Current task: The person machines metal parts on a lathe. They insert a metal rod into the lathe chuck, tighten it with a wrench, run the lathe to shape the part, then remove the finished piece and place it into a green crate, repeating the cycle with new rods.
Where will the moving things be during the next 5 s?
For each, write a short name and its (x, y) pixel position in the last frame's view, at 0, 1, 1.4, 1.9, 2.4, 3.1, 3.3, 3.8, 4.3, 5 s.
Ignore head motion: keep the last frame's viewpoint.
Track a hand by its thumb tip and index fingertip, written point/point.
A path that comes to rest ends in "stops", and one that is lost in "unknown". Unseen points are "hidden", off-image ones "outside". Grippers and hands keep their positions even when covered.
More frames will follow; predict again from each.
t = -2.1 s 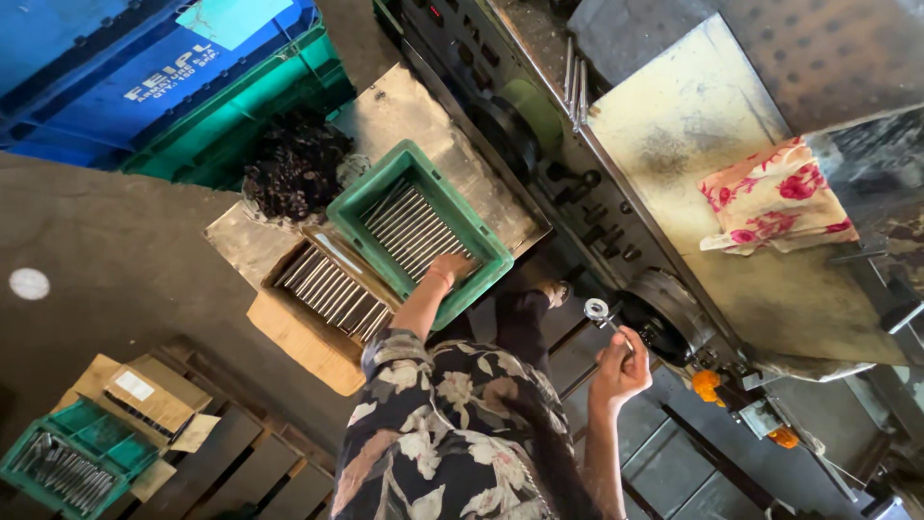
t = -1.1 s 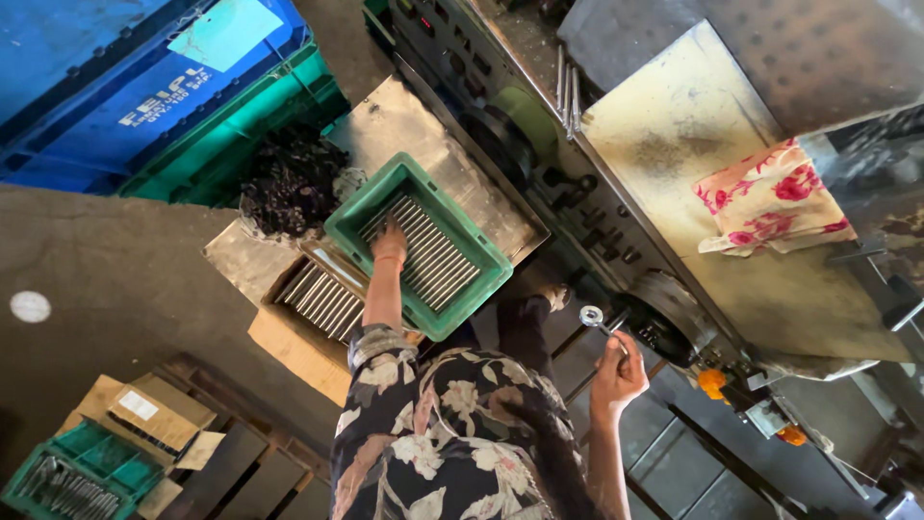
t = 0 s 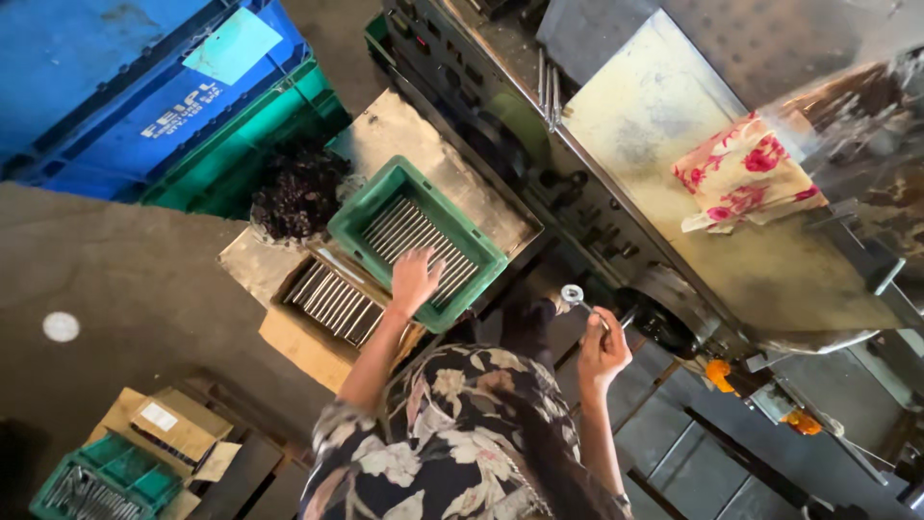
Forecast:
ring-shaped metal lathe dog: (576, 298) (590, 292) (581, 304) (559, 310) (548, 308) (556, 252) (563, 254) (567, 292) (585, 253) (611, 275)
steel rod: hidden hidden hidden hidden (398, 316) (527, 262) (535, 277) (548, 299) (540, 280) (592, 282)
left hand: (448, 262)/(439, 246) (493, 277)/(484, 259) (411, 308)/(409, 317) (422, 310)/(403, 315) (428, 305)/(415, 322) (536, 256)/(535, 252) (554, 266)/(564, 237) (568, 314)/(578, 293) (599, 261)/(589, 257) (630, 298)/(625, 281)
right hand: (594, 318)/(598, 311) (612, 311)/(614, 304) (601, 320)/(604, 313) (577, 325)/(583, 317) (565, 324)/(571, 316) (582, 274)/(579, 263) (587, 279)/(585, 267) (595, 287)/(579, 297) (600, 281)/(610, 279) (620, 310)/(629, 296)

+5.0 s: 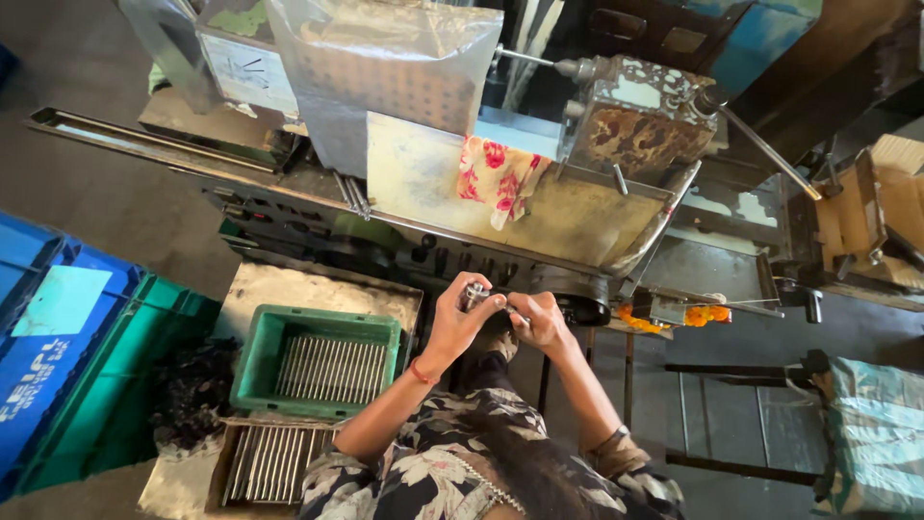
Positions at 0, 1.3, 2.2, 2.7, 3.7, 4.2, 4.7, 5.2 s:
ring-shaped metal lathe dog: (478, 293) (575, 193) (487, 105) (465, 86) (486, 61) (486, 61) hidden hidden
ring-shaped metal lathe dog: (498, 55) (498, 55) (483, 79) (479, 80) (487, 106) (385, 252) (336, 308) (322, 340)
steel rod: (465, 306) (545, 215) (504, 126) (497, 92) (514, 64) (514, 64) hidden hidden
steel rod: (525, 58) (525, 58) (503, 97) (498, 90) (491, 129) (383, 257) (354, 323) (320, 349)
long metal tailstock lever: (770, 152) (770, 152) (752, 175) (757, 165) (764, 150) (764, 150) (764, 150) hidden
left hand: (500, 300)/(489, 290) (577, 181)/(575, 183) (506, 77)/(491, 75) (501, 71)/(469, 70) (497, 120)/(495, 140) (399, 247)/(387, 257) (347, 286)/(350, 311) (331, 312)/(335, 339)
right hand: (507, 315)/(509, 301) (589, 227)/(585, 235) (793, 208)/(788, 232) (809, 207)/(799, 227) (662, 340)/(654, 348) (647, 257)/(634, 263) (373, 286)/(373, 304) (360, 302)/(359, 319)

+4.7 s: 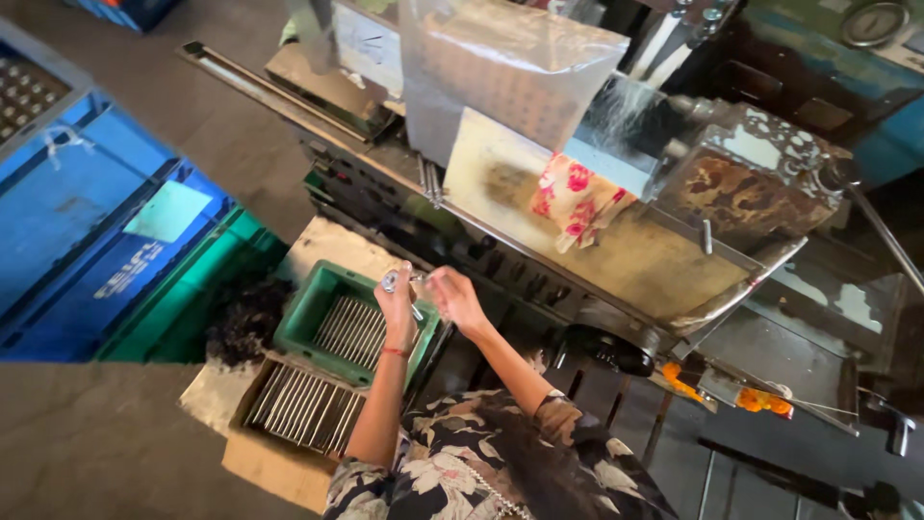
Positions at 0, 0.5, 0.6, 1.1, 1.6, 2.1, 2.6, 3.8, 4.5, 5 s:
ring-shaped metal lathe dog: (394, 280) (373, 307) (370, 311) (365, 332) (358, 321) (381, 276) (454, 323) (472, 348) (487, 349) (432, 339)
steel rod: (406, 299) (371, 313) (368, 315) (366, 336) (359, 326) (398, 315) (407, 350) hidden hidden hidden
steel rod: hidden hidden hidden hidden hidden hidden hidden (376, 417) (375, 411) (358, 366)
left hand: (409, 263)/(405, 287) (388, 282)/(385, 308) (390, 284)/(384, 309) (385, 302)/(381, 328) (376, 289)/(372, 317) (418, 300)/(420, 309) (433, 340)/(435, 332) (396, 407)/(392, 420) (389, 401)/(383, 419) (371, 358)/(368, 357)
right hand: (432, 269)/(427, 286) (417, 281)/(411, 297) (413, 286)/(408, 300) (404, 297)/(395, 307) (398, 303)/(396, 300) (432, 271)/(430, 270) (519, 322)/(517, 313) (523, 348)/(522, 341) (529, 352)/(530, 343) (469, 337)/(469, 327)

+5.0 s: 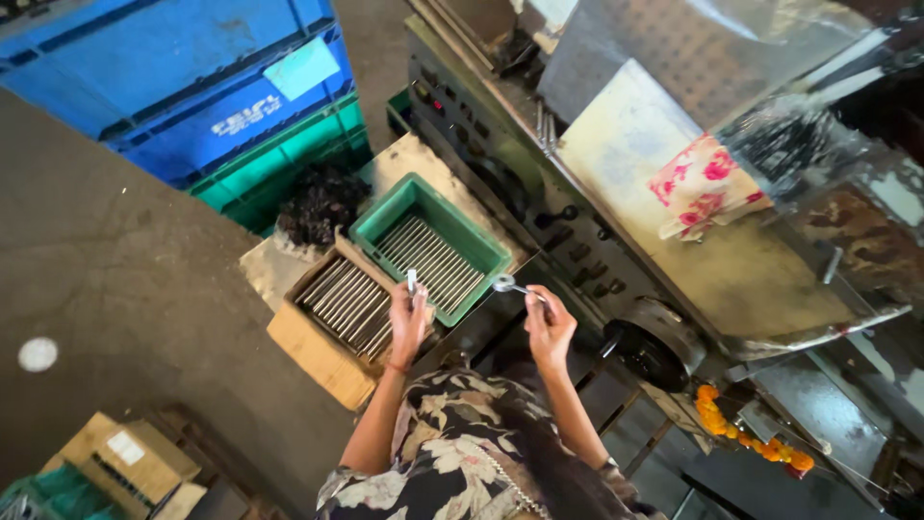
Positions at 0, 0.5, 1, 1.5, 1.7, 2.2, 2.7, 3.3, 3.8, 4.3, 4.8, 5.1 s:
ring-shaped metal lathe dog: (507, 285) (506, 259) (516, 281) (513, 262) (520, 265) (539, 281) (556, 280) (568, 278) (672, 228) (734, 125) (729, 132) (763, 118)
steel rod: hidden hidden hidden hidden hidden hidden hidden hidden hidden (757, 118) (737, 133) (741, 135)
steel rod: (411, 290) (489, 297) (500, 293) (485, 295) (493, 300) (521, 298) (523, 314) (537, 310) (623, 252) (735, 159) (735, 157) (754, 152)
left hand: (426, 287)/(422, 286) (503, 275)/(507, 246) (524, 294)/(522, 270) (527, 269)/(520, 264) (536, 273)/(528, 270) (561, 289)/(551, 284) (568, 287)/(560, 283) (577, 279)/(570, 280) (676, 230)/(667, 230) (777, 116)/(754, 102) (764, 117)/(753, 105) (795, 113)/(776, 97)
right hand: (530, 298)/(532, 289) (532, 280)/(530, 270) (550, 291)/(536, 290) (539, 287)/(543, 286) (544, 285)/(551, 278) (566, 307)/(562, 297) (572, 321)/(558, 331) (579, 309)/(571, 330) (837, 339)/(834, 327) outside outside outside

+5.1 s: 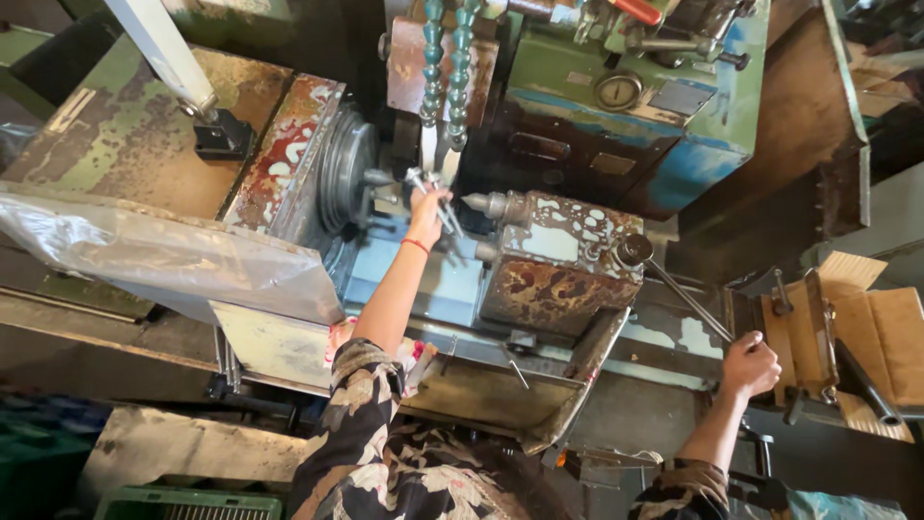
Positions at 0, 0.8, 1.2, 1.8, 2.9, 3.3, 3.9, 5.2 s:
ring-shaped metal lathe dog: (416, 178) (400, 196) (400, 195) (407, 218) (232, 461) (227, 499) (222, 514) (133, 519)
ring-shaped metal lathe dog: (435, 185) (396, 186) (398, 185) (400, 182) hidden hidden hidden hidden
steel rod: (432, 204) (417, 204) (421, 199) (408, 239) (253, 462) (224, 510) outside (187, 493)
steel rod: (449, 214) (428, 199) (433, 194) (432, 189) hidden hidden hidden hidden
small metal wrench: (518, 374) (518, 374) (518, 374) (518, 374) (339, 445) outside outside (464, 376)
left hand: (455, 167)/(436, 158) (433, 177)/(400, 166) (432, 172)/(400, 165) (427, 219)/(425, 239) (202, 445)/(203, 432) (194, 481)/(192, 465) (184, 493)/(182, 492) (127, 507)/(141, 504)
right hand: (762, 319)/(753, 334) (766, 322)/(755, 340) (743, 332)/(744, 348) (621, 449)/(609, 456) (392, 371)/(395, 383) (255, 462)/(277, 459) (276, 457)/(294, 458) (460, 339)/(473, 351)

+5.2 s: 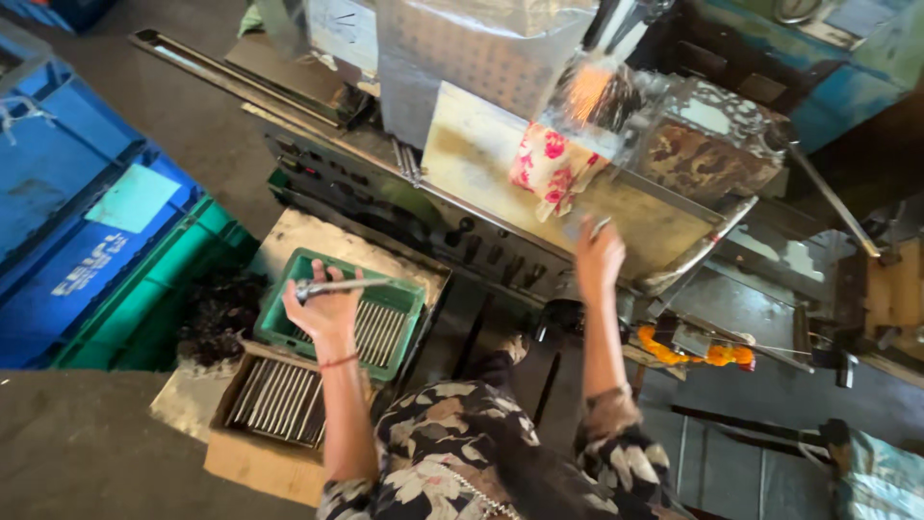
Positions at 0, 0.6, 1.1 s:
ring-shaped metal lathe dog: (303, 292) (383, 272) (390, 302)
steel rod: (344, 285) (391, 296) (384, 309)
small metal wrench: (598, 228) (660, 184) (660, 184)
left hand: (304, 278)/(314, 279) (401, 258)/(398, 270) (400, 280)/(387, 303)
right hand: (584, 216)/(591, 232) (517, 248)/(510, 246) (422, 273)/(417, 289)

